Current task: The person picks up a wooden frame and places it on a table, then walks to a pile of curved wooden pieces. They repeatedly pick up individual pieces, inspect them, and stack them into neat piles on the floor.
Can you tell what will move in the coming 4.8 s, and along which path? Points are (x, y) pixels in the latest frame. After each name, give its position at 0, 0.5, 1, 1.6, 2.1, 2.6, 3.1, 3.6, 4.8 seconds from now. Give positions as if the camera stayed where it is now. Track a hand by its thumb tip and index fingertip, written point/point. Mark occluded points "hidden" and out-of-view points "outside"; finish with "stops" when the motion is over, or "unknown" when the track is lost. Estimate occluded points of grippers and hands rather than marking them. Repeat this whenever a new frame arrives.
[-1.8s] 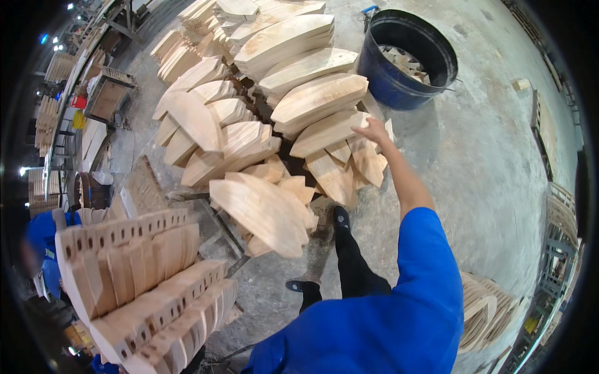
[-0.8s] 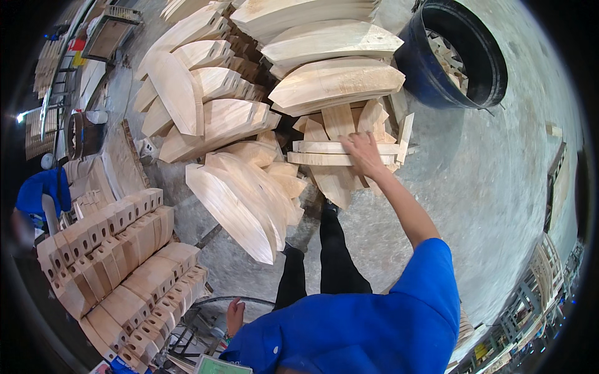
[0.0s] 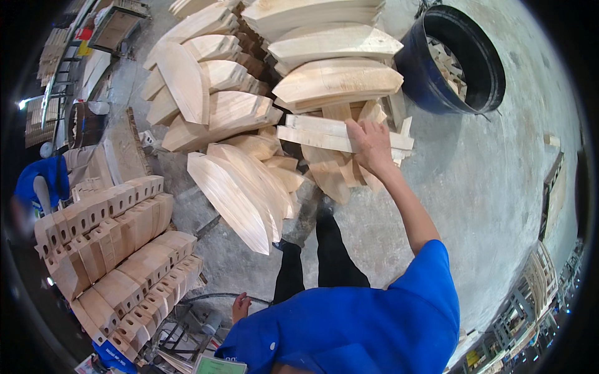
curved pale wooden piece: (346, 129) (348, 130) (343, 138) (227, 188) (231, 245) (283, 274) (232, 203) (238, 206) (149, 330)
curved pale wooden piece: (341, 142) (340, 141) (335, 148) (317, 207) (294, 276) (339, 280) (325, 217) (283, 214) (215, 240)
left hand: (249, 294)/(245, 288) (250, 291)/(247, 285) (257, 294)/(253, 287) (225, 231)/(226, 205) (243, 268)/(246, 257) (271, 290)/(256, 263) (242, 218)/(222, 208) (222, 226)/(218, 222) (141, 346)/(142, 342)
right hand: (359, 148)/(349, 123) (358, 147)/(350, 123) (354, 159)/(349, 130) (252, 226)/(256, 176) (280, 268)/(273, 233) (335, 255)/(325, 234) (368, 228)/(342, 206) (308, 217)/(301, 178) (230, 206)/(234, 174)

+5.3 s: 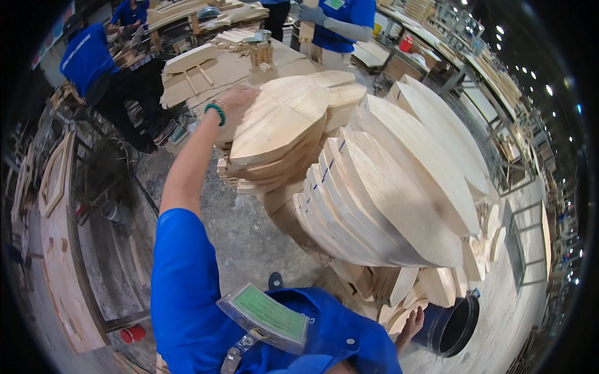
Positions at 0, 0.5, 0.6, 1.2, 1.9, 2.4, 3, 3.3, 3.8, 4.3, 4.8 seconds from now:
curved pale wooden piece: (404, 283) (404, 283) (404, 283) (412, 270) (425, 304) (421, 252) (232, 131) (280, 94) (280, 94) (280, 94) hidden
left hand: (258, 88)/(251, 92) (235, 222)/(228, 220) (268, 248)/(265, 248) (409, 279)/(397, 272) (397, 323)/(406, 287) (328, 331)/(329, 261) (172, 188)/(194, 173) (224, 130)/(229, 134) (225, 105)/(218, 108) (223, 169)/(227, 173) (346, 296)/(336, 292)
right hand: (415, 309)/(420, 304) (403, 310)/(404, 308) (408, 309)/(409, 308) (411, 287)/(400, 282) (425, 322)/(418, 304) (460, 279)/(445, 258) (262, 116)/(261, 131) (261, 180)/(275, 159) (343, 312)/(341, 306) (377, 345)/(372, 343) (450, 314)/(442, 315)

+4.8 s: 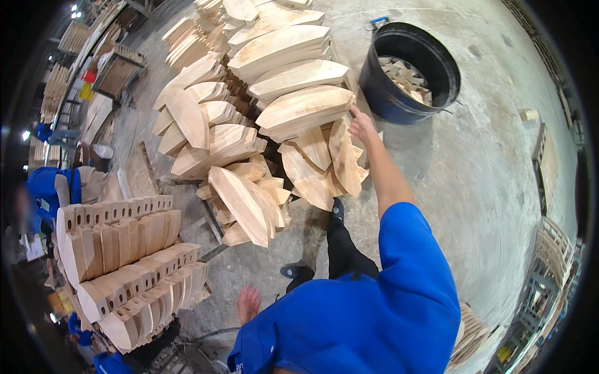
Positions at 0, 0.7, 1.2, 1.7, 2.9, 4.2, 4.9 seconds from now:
bunch of curved wooden pieces: (306, 107) (292, 129) (314, 144) (311, 144) (315, 165) (334, 147) (335, 146)
curved pale wooden piece: hidden (316, 113) (316, 113) (316, 113) (304, 155) (340, 166) (339, 168)
left hand: (242, 288)/(246, 283) (295, 135)/(296, 141) (321, 150)/(321, 147) (321, 178)/(317, 183) (303, 179)/(311, 175) (326, 154)/(320, 136) (321, 162)/(322, 136)
right hand: (349, 104)/(352, 111) (332, 138)/(329, 140) (319, 141)/(316, 120) (333, 159)/(314, 130) (327, 163)/(303, 136) (341, 189)/(341, 186) (343, 178)/(345, 159)

